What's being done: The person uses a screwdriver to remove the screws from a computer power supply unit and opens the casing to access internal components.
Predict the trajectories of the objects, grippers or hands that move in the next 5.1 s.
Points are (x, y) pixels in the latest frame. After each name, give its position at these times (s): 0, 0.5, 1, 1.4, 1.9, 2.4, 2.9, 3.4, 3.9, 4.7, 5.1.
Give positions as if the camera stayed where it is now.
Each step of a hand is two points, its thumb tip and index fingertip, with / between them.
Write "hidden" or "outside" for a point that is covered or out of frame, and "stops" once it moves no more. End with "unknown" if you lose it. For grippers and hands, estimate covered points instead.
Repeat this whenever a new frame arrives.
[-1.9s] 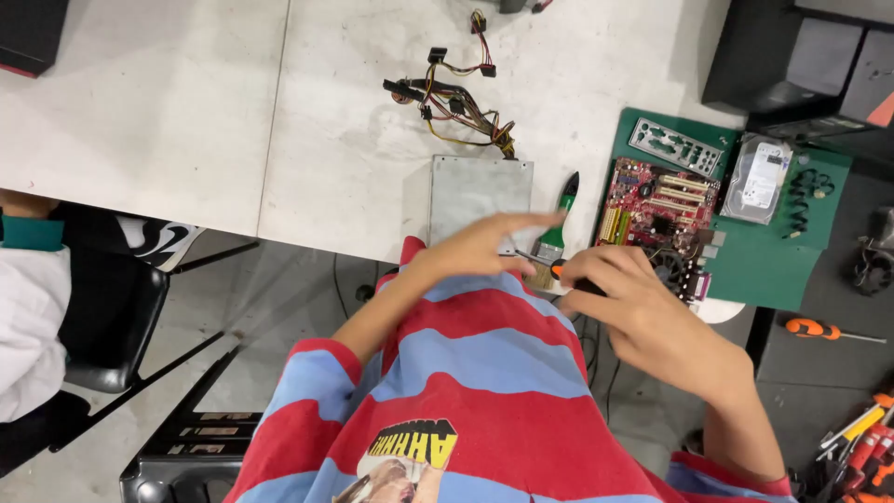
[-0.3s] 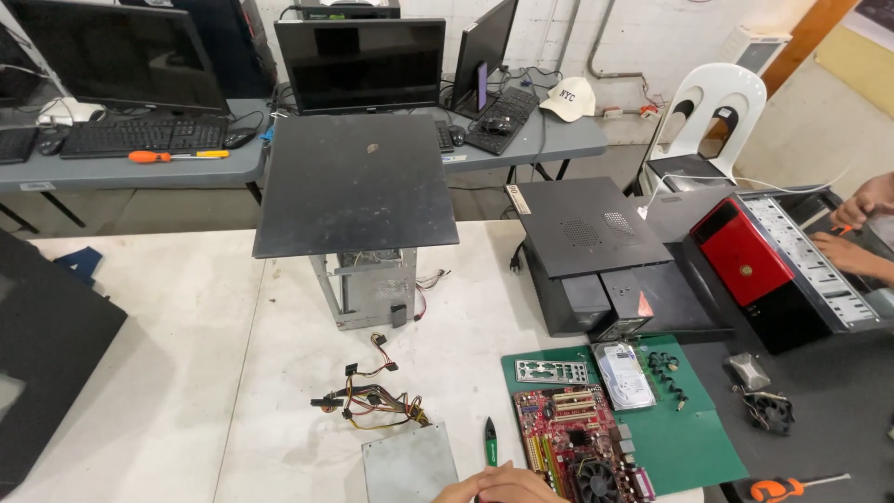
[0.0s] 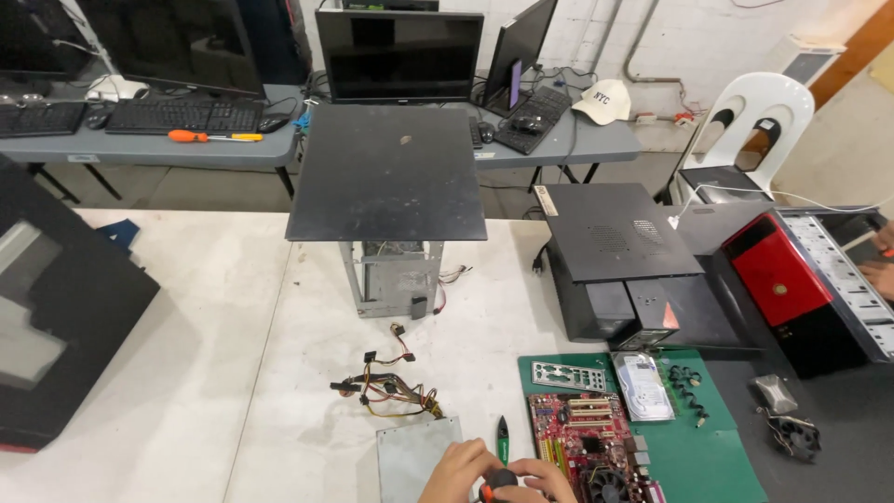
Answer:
orange and black screwdriver: (493, 486) (501, 501) outside outside outside (504, 501) (490, 486) stops
left hand: (508, 485)/(506, 478) (508, 486)/(513, 484) (517, 489)/(514, 493) outside outside outside/(531, 491) outside/(516, 472) outside/(501, 466) (505, 502)/(525, 472) (499, 495)/(526, 476) (496, 496)/(521, 479)
right hand: (506, 480)/(502, 472) (499, 502)/(489, 495) outside outside outside outside outside/(488, 478) (490, 502)/(489, 470) (517, 487)/(491, 476) (513, 481)/(484, 469) (512, 485)/(481, 471)

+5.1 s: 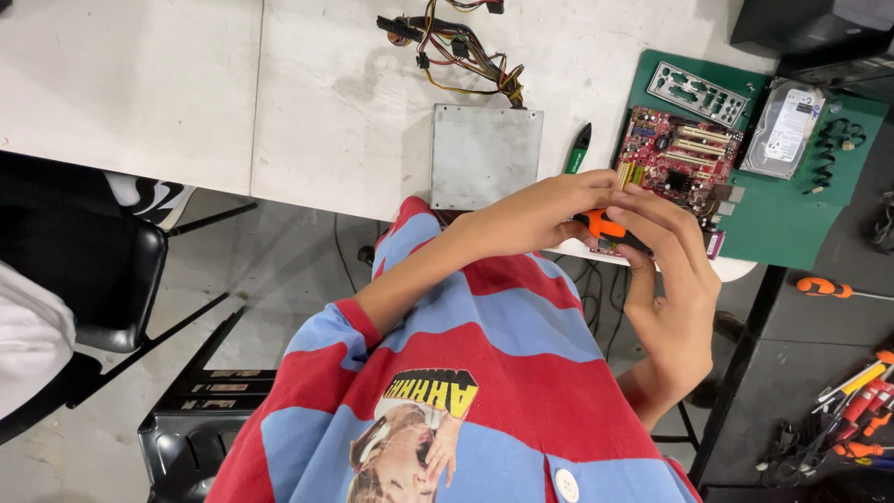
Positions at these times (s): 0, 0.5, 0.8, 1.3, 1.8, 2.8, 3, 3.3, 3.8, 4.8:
gray metal power supply unit with cables: (486, 158) (485, 157) (485, 158) (482, 152) (480, 155) (475, 155) (476, 155) (476, 147) stops
orange and black screwdriver: (594, 221) (595, 233) (694, 283) (676, 199) (661, 189) (612, 161) (615, 172) (606, 162) (613, 154) (603, 154)
left hand: (583, 225)/(630, 221) (509, 231)/(544, 177) (538, 205)/(537, 151) (536, 184)/(533, 136) (538, 184)/(527, 134) (537, 182)/(528, 136) (540, 184)/(530, 137) (565, 181)/(579, 127) (589, 186)/(600, 154) (574, 183)/(567, 160)
right hand: (642, 238)/(612, 214) (597, 253)/(661, 213) (779, 286)/(819, 292) (742, 199)/(769, 210) (720, 182)/(749, 193) (660, 186)/(666, 160) (689, 215)/(643, 206) (670, 185)/(593, 194) (676, 149)/(654, 155) (661, 158)/(638, 133)

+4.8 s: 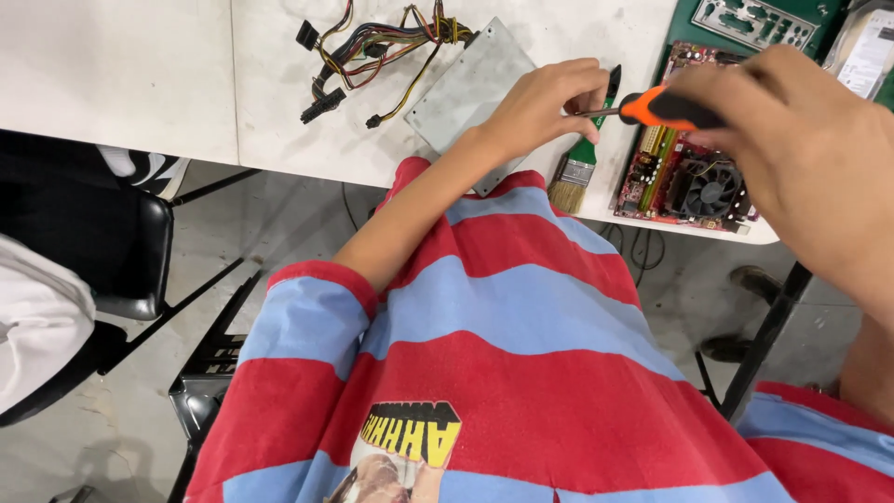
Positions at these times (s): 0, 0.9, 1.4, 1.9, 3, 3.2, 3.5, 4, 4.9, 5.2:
gray metal power supply unit with cables: (478, 103) (479, 114) (487, 120) (492, 124) (490, 118) (491, 120) (490, 120) (488, 117) (500, 111) (503, 107)
orange and black screwdriver: (643, 109) (645, 107) (653, 121) (647, 134) (661, 140) (671, 150) (644, 135) (683, 109) (669, 109) (665, 109)
right hand: (718, 113)/(690, 80) (705, 93)/(687, 104) (743, 176)/(700, 172) (716, 149)/(660, 170) (740, 184)/(680, 165) (639, 192)/(711, 110) (729, 163)/(648, 153) (727, 159)/(670, 96) (708, 117)/(682, 140) (686, 150)/(642, 127)

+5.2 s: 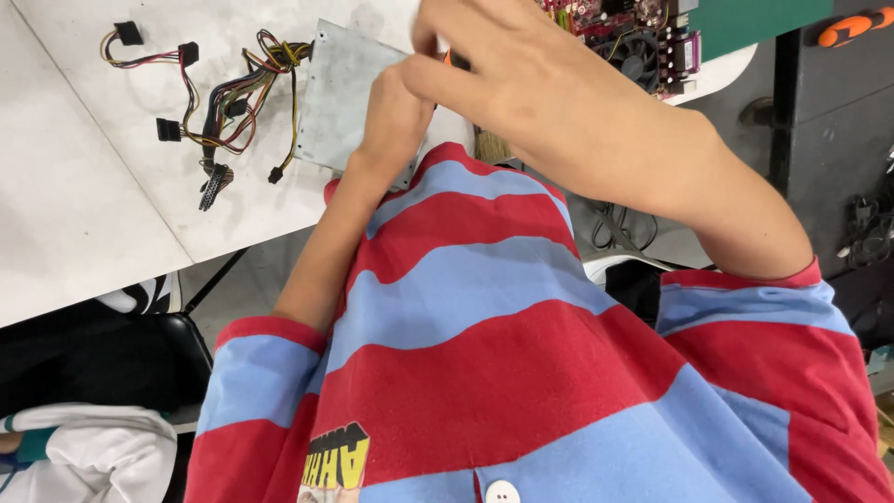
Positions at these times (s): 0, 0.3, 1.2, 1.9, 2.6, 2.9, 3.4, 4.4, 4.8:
gray metal power supply unit with cables: (366, 105) (363, 106) (359, 103) (361, 101) (370, 108) (376, 110) (378, 112) (383, 139) (371, 146)
orange and black screwdriver: (446, 59) (457, 36) (476, 74) (452, 41) (467, 35) (512, 27) (496, 43) (506, 48) (507, 66)
left hand: (439, 79)/(442, 80) (456, 81)/(452, 68) (470, 73)/(440, 82) (433, 74)/(439, 76) (458, 104)/(440, 48) (443, 104)/(421, 58) (439, 100)/(419, 60) (383, 121)/(352, 76) (365, 140)/(335, 92)
right hand: (498, 84)/(431, 90) (496, 50)/(464, 49) (437, 18)/outside (481, 54)/(450, 70) (519, 45)/(446, 19) (522, 51)/outside (527, 4)/outside (570, 36)/outside (568, 65)/(585, 32)

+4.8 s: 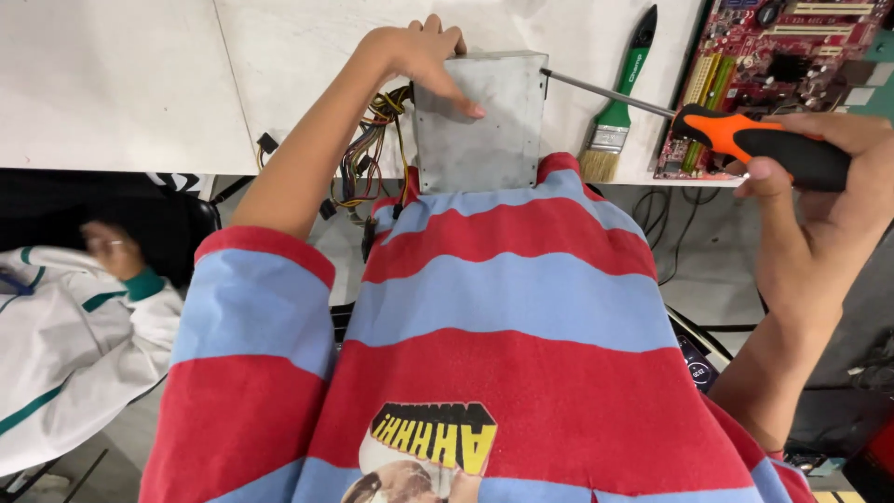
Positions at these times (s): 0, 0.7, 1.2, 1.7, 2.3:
gray metal power supply unit with cables: (478, 122) (479, 119) (475, 124) (494, 99) (467, 107)
orange and black screwdriver: (693, 123) (685, 120) (662, 119) (716, 141) (624, 216)
left hand: (480, 118)/(459, 50) (498, 50)/(458, 69) (454, 96)/(410, 102) (458, 98)/(401, 115) (506, 170)/(424, 55)
right hand: (763, 152)/(799, 127) (742, 149)/(786, 112) (719, 148)/(761, 113) (768, 193)/(815, 171) (674, 263)/(656, 226)

